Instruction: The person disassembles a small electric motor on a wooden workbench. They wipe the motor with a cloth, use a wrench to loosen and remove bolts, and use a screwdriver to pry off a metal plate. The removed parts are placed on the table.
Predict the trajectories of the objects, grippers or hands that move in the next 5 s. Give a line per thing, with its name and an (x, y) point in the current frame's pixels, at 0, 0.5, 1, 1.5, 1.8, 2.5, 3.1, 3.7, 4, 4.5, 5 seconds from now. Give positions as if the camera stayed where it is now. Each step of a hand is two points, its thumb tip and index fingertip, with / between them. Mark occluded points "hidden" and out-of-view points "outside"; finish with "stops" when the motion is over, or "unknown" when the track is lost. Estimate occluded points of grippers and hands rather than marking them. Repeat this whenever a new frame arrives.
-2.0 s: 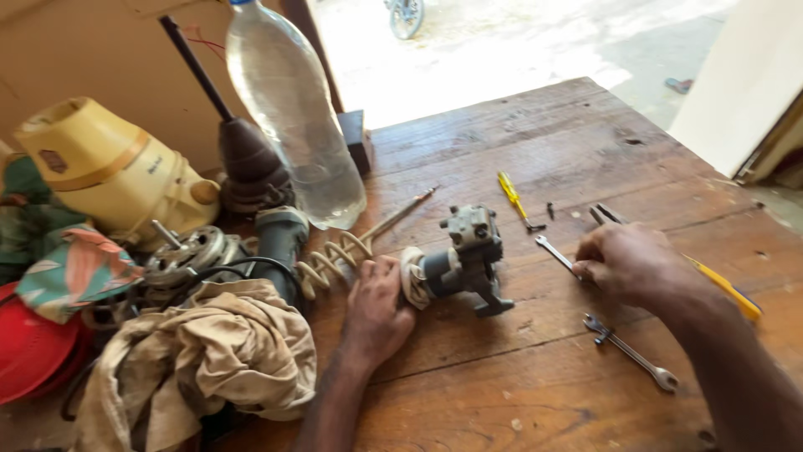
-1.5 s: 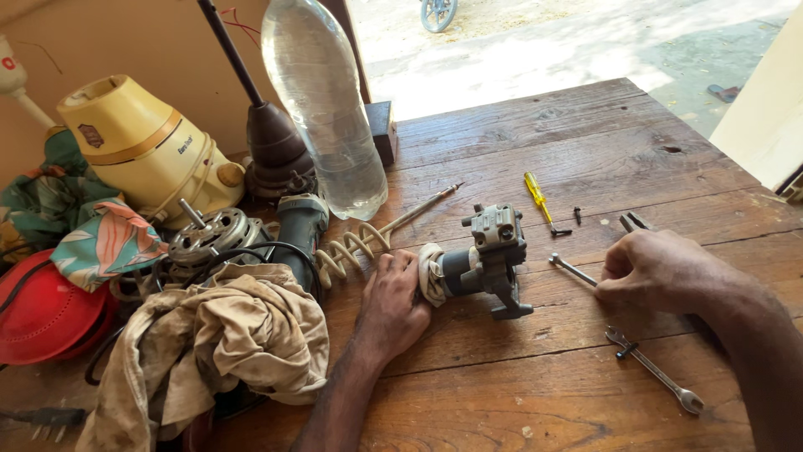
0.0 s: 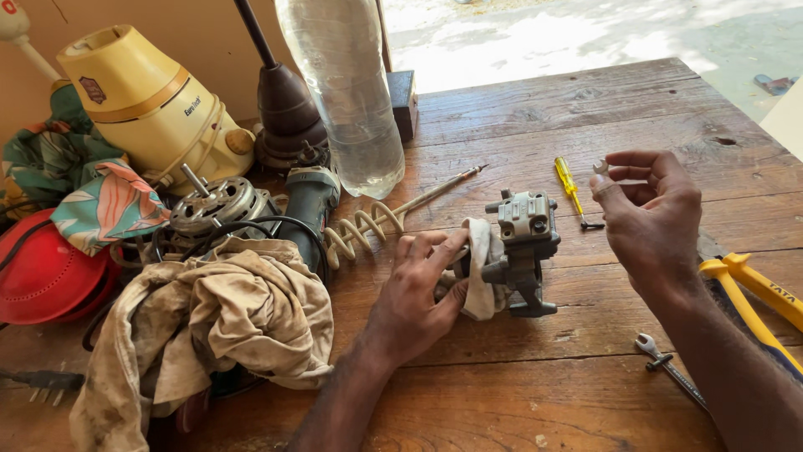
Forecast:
small electric pump motor: (514, 254) (514, 255) (509, 260) (519, 254) (525, 254) (516, 243) (525, 242) (542, 226) stops
small white cloth: (479, 266) (481, 270) (477, 277) (491, 278) (500, 280) (474, 273) (476, 251) (518, 225) stops
small silver open-end wrench: (615, 175) (610, 179) (591, 181) (613, 176) (634, 182) (537, 228) (573, 222) (570, 218) (585, 215) (572, 210) (569, 208)
left hand: (463, 285)/(463, 234) (479, 302)/(458, 231) (483, 303)/(454, 238) (507, 297)/(461, 248) (517, 296)/(468, 252) (487, 300)/(444, 237) (463, 237)/(465, 238) (561, 256)/(488, 196) stops
right hand: (594, 180)/(610, 162) (592, 187)/(606, 166) (580, 188)/(589, 172) (599, 186)/(606, 170) (619, 178)/(632, 156) (559, 248)/(555, 237) (594, 239)/(608, 221) (576, 238)/(595, 223) (573, 221)/(590, 204) (577, 208)/(578, 200) (581, 202)/(575, 203)

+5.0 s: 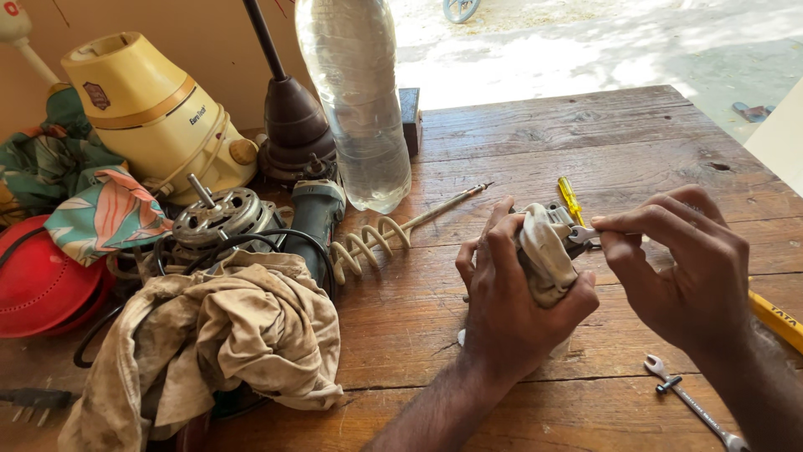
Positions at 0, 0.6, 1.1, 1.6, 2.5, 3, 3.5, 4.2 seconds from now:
small electric pump motor: (558, 245) (561, 237) (567, 237) (565, 234) (586, 236) (600, 238) (581, 246) (577, 252)
small white cloth: (545, 251) (545, 252) (547, 249) (548, 244) (552, 245) (555, 247) (519, 243) (532, 251)
small silver open-end wrench: (600, 234) (588, 234) (591, 234) (596, 226) (604, 223) (624, 214) (646, 204) (647, 256)
left hand: (589, 285)/(521, 216) (586, 285)/(512, 201) (593, 289)/(515, 200) (589, 281)/(524, 194) (581, 273)/(539, 206) (589, 270)/(536, 199) (529, 233)/(518, 210) (588, 286)/(554, 223)
right hand: (613, 228)/(606, 229) (596, 215)/(614, 239) (622, 192)/(632, 235) (611, 167)/(625, 184) (602, 169)/(636, 212) (693, 137)/(695, 208) (651, 189)/(663, 182) (651, 270)/(663, 256)

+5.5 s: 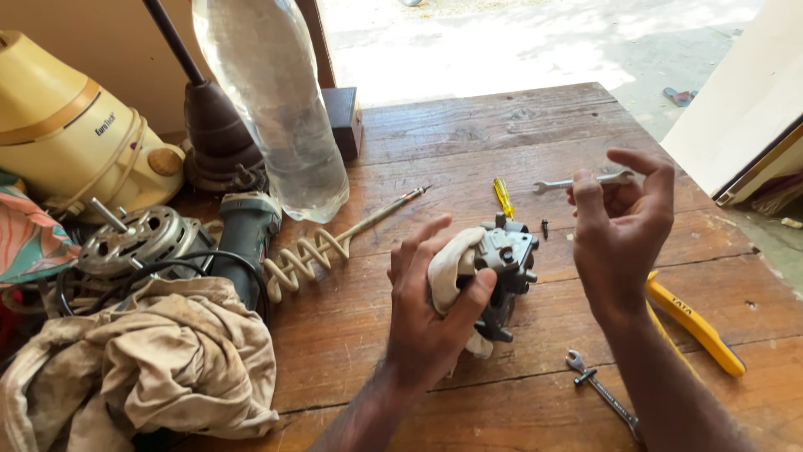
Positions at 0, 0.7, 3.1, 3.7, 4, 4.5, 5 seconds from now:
small electric pump motor: (504, 270) (511, 230) (428, 294) (428, 294) (432, 270) (440, 268) (457, 270)
small white cloth: (450, 266) (465, 226) (285, 359) (395, 224) (389, 213) (397, 218) (422, 235)
small silver open-end wrench: (580, 182) (597, 145) hidden (624, 286) (505, 205) (503, 127) (521, 168)
left hand: (487, 277)/(467, 236) (496, 237)/(472, 203) (263, 293)/(262, 295) (373, 262)/(391, 213) (385, 253)/(389, 206) (407, 259)/(396, 214) (437, 270)/(414, 227)
right hand: (583, 178)/(611, 155) (595, 141)/(627, 117) outside/(783, 386) (585, 279)/(544, 261) (511, 213)/(505, 190) (499, 135)/(527, 103) (516, 175)/(538, 144)

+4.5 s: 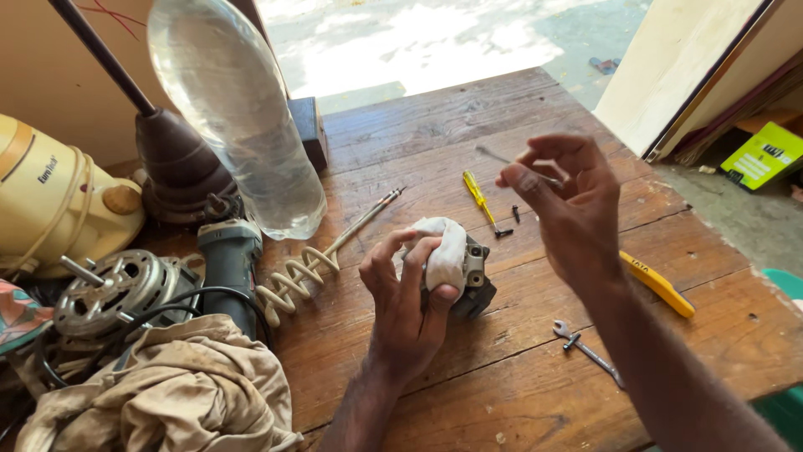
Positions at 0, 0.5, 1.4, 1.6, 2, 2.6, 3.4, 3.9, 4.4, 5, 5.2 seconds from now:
small electric pump motor: (472, 279) (480, 275) (483, 282) (486, 281) (486, 284) stops
small white cloth: (440, 249) (454, 255) (456, 263) (460, 262) (460, 268) (456, 269) (456, 273) (459, 277) (460, 271) stops
small silver open-end wrench: (517, 166) (524, 187) (522, 232) (511, 226) (492, 223) (512, 221) (465, 222) (476, 258) (496, 269) (518, 232) (517, 229)
left hand: (455, 282)/(438, 244) (473, 282)/(445, 248) (476, 291)/(446, 256) (479, 291)/(450, 256) (479, 296)/(452, 260) (475, 298)/(447, 260) (472, 301)/(445, 264) (473, 298)/(450, 263) stops
right hand: (516, 173)/(534, 145) (521, 194)/(536, 166) (531, 229)/(521, 194) (522, 221)/(520, 180) (503, 213)/(493, 179) (516, 215)/(515, 173) (472, 222)/(464, 194) (481, 266)/(470, 260) (504, 277)/(477, 256) (509, 239)/(501, 201) (509, 233)/(511, 198)

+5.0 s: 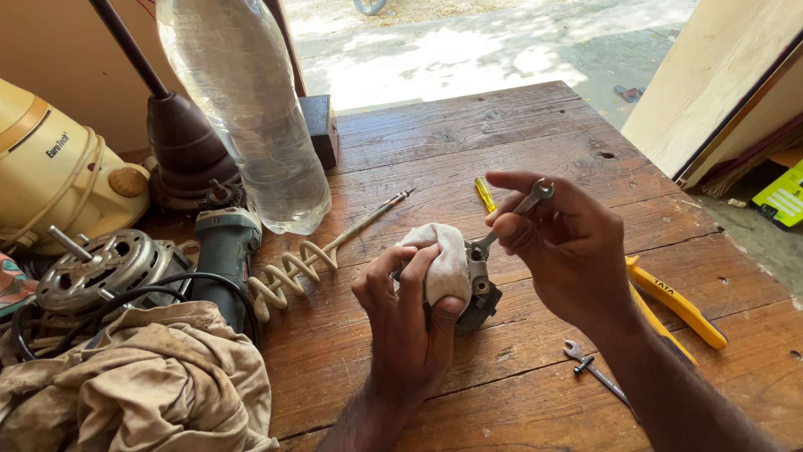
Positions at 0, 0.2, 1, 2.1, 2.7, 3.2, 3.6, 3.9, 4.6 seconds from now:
small electric pump motor: (476, 288) (477, 288) (462, 294) stops
small white cloth: (444, 259) (445, 260) (429, 253) stops
small silver open-end wrench: (514, 216) (514, 214) (490, 228) (492, 224) (472, 230) (490, 249) (532, 229) (523, 245) (525, 241)
left hand: (458, 293)/(434, 250) (456, 293)/(435, 250) (427, 281)/(424, 241) stops
right hand: (501, 222)/(496, 180) (503, 216)/(509, 178) (492, 233)/(497, 185) (478, 235)/(501, 186) (486, 209)/(468, 199) (498, 215)/(478, 193) (510, 189)/(491, 188) (484, 267)/(481, 252) (484, 267)/(483, 257)

